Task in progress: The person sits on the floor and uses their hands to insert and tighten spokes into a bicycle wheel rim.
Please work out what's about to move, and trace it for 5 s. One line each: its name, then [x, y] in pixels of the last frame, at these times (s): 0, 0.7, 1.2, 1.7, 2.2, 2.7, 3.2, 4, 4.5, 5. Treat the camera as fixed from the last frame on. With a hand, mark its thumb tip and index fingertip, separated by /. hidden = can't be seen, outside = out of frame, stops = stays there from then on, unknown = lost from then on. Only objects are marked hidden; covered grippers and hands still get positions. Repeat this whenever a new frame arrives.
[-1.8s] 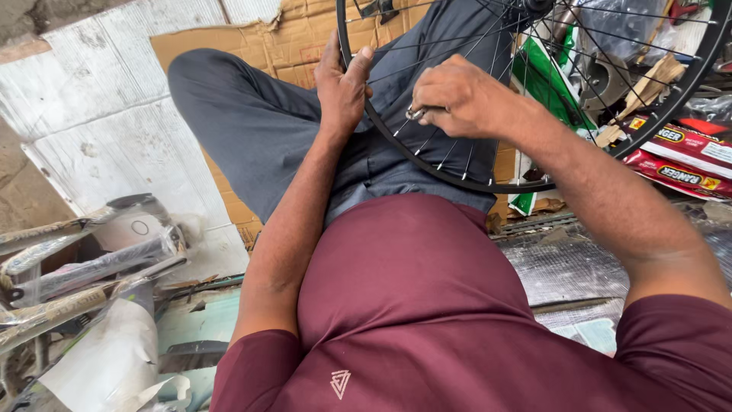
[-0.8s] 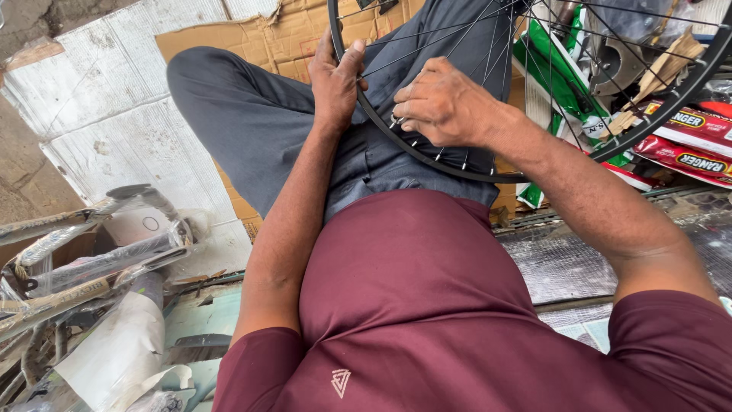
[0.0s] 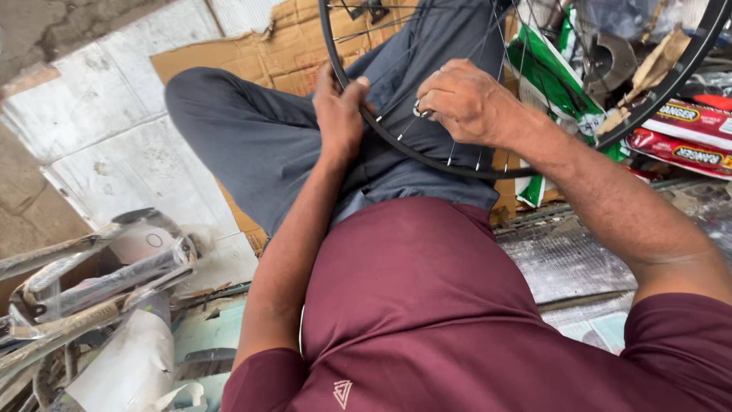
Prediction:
black spoked bicycle wheel: [520, 14] [520, 24] [522, 30] [509, 33] [512, 35] [511, 34] [521, 30] [522, 27] [509, 13] [497, 19]
round metal spoke wrench: [421, 109] [436, 99] [423, 119] [387, 146] [395, 153] [393, 131] [388, 136] [387, 142] [398, 133] [442, 143]
left hand: [362, 76]/[346, 51] [361, 55]/[346, 41] [350, 73]/[339, 60] [349, 69]/[341, 53] [355, 76]/[345, 59] [354, 70]/[345, 62] [353, 51]/[349, 40] [353, 56]/[348, 50] [360, 38]/[347, 24] [457, 35]/outside
right hand: [429, 115]/[424, 108] [439, 100]/[438, 96] [429, 126]/[431, 116] [400, 160]/[395, 148] [394, 152]/[397, 146] [399, 139]/[400, 126] [384, 131]/[387, 128] [395, 146]/[395, 143] [407, 154]/[384, 122] [446, 173]/[427, 128]

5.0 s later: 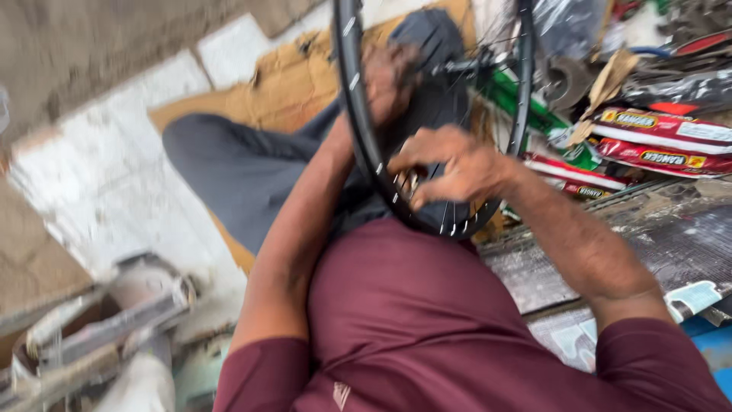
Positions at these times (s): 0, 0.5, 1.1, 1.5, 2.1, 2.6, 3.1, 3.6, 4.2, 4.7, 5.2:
black spoked bicycle wheel: [446, 69] [458, 63] [478, 75] [460, 59] [452, 67] [455, 65] [453, 76] [457, 72] [456, 77] [452, 67] [449, 63]
round metal spoke wrench: [406, 183] [406, 202] [387, 178] [374, 188] [359, 186] [363, 191] [369, 194] [365, 191] [354, 149] [344, 182] [351, 177]
left hand: [417, 80]/[417, 48] [428, 78]/[427, 57] [363, 165]/[376, 160] [380, 199]/[387, 189] [290, 101]/[288, 88] [306, 102]/[300, 94] [310, 104]/[306, 100] [308, 108]/[308, 106] [306, 106]/[309, 111] [304, 108]/[306, 102] [313, 112]/[310, 107]
right hand: [413, 211]/[391, 171] [414, 226]/[394, 196] [393, 195]/[370, 164] [385, 197]/[359, 170] [368, 201]/[345, 173] [368, 188]/[360, 176] [384, 208]/[366, 194] [375, 193]/[371, 185] [368, 147]/[362, 147] [354, 188]/[349, 179] [368, 187]/[356, 177]

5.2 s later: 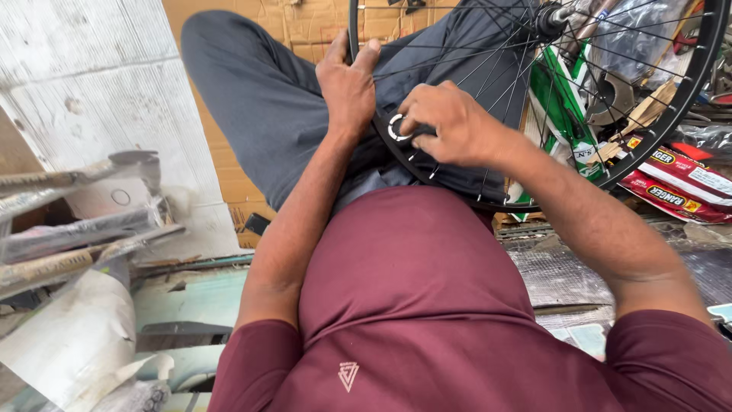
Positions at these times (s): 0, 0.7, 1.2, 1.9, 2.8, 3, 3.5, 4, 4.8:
left hand: [373, 44]/[368, 39] [341, 34]/[360, 65] [342, 33]/[359, 65] [348, 37]/[365, 46] [356, 31]/[366, 44] [359, 32]/[365, 49] [361, 32]/[364, 50] [358, 35]/[364, 47] [362, 36]/[364, 54]
right hand: [413, 143]/[406, 128] [403, 141]/[400, 122] [407, 145]/[408, 140] [401, 134]/[399, 130] [403, 139]/[396, 119] [405, 128]/[404, 133] [413, 126]/[400, 122] [406, 125]/[394, 122] [401, 128]/[394, 122]

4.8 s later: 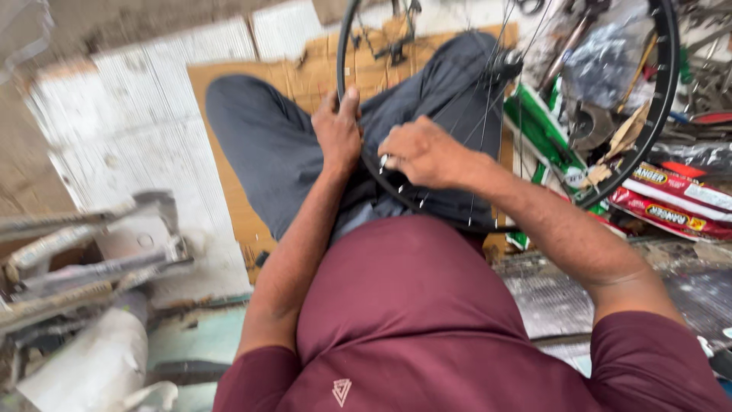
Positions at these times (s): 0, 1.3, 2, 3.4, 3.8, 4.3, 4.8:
black spoked bicycle wheel: [506, 66] [505, 74] [503, 69] [499, 80] [498, 74] [503, 79] [503, 82]
round metal spoke wrench: [384, 162] [389, 131] [387, 161] [393, 170] stops
left hand: [352, 88]/[356, 103] [345, 87]/[354, 87] [356, 89]/[358, 87] [362, 94]/[360, 91] [364, 91]/[361, 89] [359, 90]/[358, 83] [357, 96]/[358, 95]
right hand: [389, 162]/[383, 157] [398, 139]/[398, 134] [390, 164]/[389, 154] [403, 185]/[400, 175] [399, 171]/[401, 168] [403, 188]/[390, 164] [385, 167]/[389, 165]

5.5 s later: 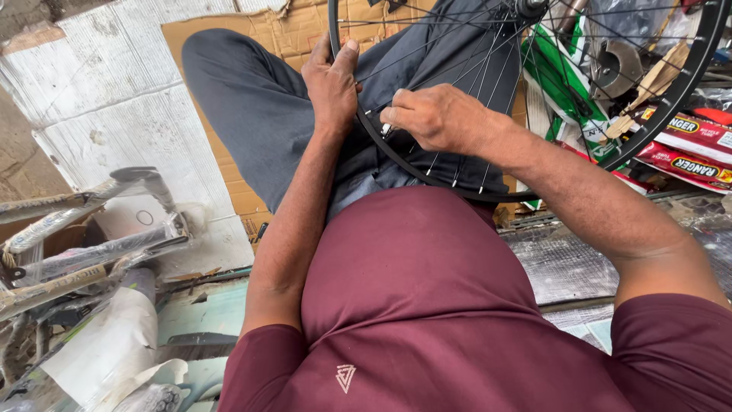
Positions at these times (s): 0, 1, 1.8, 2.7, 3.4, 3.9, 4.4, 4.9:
black spoked bicycle wheel: [526, 21] [526, 14] [526, 7] [506, 19] [525, 26] [534, 30] stops
round metal spoke wrench: [387, 127] [385, 106] [392, 124] [392, 115] [382, 113] [404, 123] [401, 121] [398, 127]
left hand: [351, 39]/[349, 27] [345, 38]/[345, 33] [365, 37]/[343, 24] [360, 51]/[347, 39] [370, 56]/[360, 51] [377, 60]/[369, 48] [374, 56]/[362, 45] [375, 60]/[368, 50]
right hand: [403, 120]/[386, 117] [391, 109]/[383, 99] [402, 126]/[399, 116] [402, 122]/[390, 100] [402, 124]/[403, 127] [413, 149]/[394, 120] [415, 122]/[408, 109] [411, 119]/[407, 122]

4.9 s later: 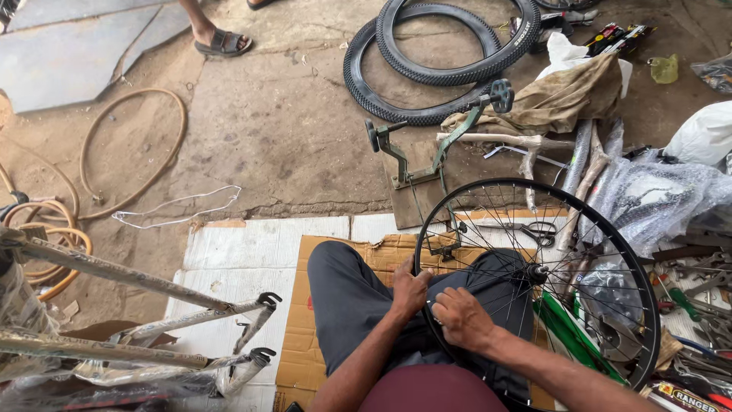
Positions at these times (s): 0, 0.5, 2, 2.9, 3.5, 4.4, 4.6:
black spoked bicycle wheel: [535, 280] [533, 282] [526, 275] [527, 268] stops
round metal spoke wrench: [438, 319] [441, 314] [424, 307] [434, 318] [437, 306] [446, 290] [442, 293]
left hand: [431, 271]/[427, 265] [428, 268]/[423, 261] [401, 250]/[409, 269] [417, 245]/[420, 248] [413, 250]/[420, 249] [407, 248]/[416, 260] [409, 247]/[416, 264]
right hand: [448, 317]/[445, 317] [444, 318]/[444, 310] [429, 303]/[425, 300] [439, 324]/[440, 315] [443, 309]/[437, 300] [449, 303]/[452, 294] [451, 303]/[447, 295]

